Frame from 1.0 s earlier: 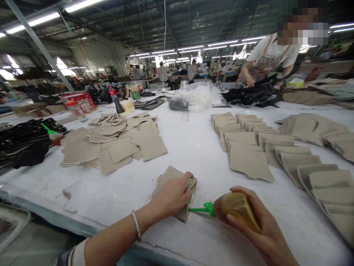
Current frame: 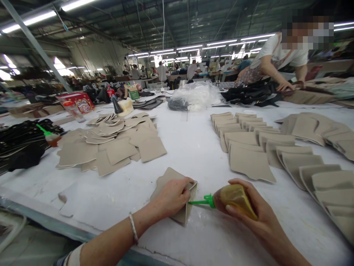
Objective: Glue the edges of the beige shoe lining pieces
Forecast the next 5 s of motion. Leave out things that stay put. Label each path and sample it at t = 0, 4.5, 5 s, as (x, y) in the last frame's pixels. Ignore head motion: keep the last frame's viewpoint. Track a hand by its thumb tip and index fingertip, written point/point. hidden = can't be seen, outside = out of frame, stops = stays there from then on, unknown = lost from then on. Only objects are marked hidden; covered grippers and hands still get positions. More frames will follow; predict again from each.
glue squeeze bottle with green nozzle: (232, 200) hidden (260, 213)

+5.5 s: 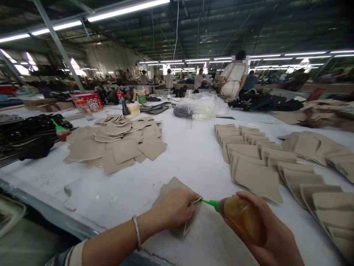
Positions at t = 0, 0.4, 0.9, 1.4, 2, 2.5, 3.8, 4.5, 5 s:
glue squeeze bottle with green nozzle: (241, 216) (243, 218) (244, 214) (244, 225) (240, 236) (240, 243) (242, 245) (246, 212) (246, 219)
left hand: (190, 207)/(198, 211) (190, 208)/(197, 212) (192, 207)/(197, 208) (192, 206)/(199, 206) (193, 206)/(200, 201) stops
right hand: (231, 218)/(238, 196) (233, 217)/(241, 199) (236, 214)/(243, 197) (237, 222)/(242, 206) (235, 235)/(240, 216) (238, 238)/(241, 217) (238, 242)/(240, 221) (240, 214)/(248, 199) (241, 218)/(247, 201)

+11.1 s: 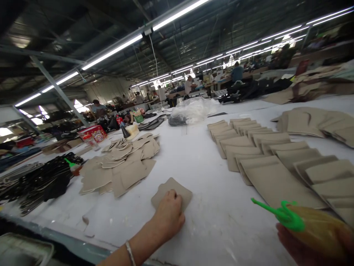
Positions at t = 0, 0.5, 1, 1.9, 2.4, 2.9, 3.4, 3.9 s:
glue squeeze bottle with green nozzle: hidden hidden hidden (218, 212) (225, 203) (225, 201) (225, 218) (227, 221)
beige shoe lining piece: (171, 197) (172, 197) (177, 207) (175, 210) stops
left hand: (179, 214)/(182, 206) (180, 213)/(182, 207) (182, 206)/(193, 203) (184, 210)/(191, 210) (185, 212)/(191, 211) (185, 211)/(192, 211) (186, 210)/(194, 209) (187, 211)/(196, 205)

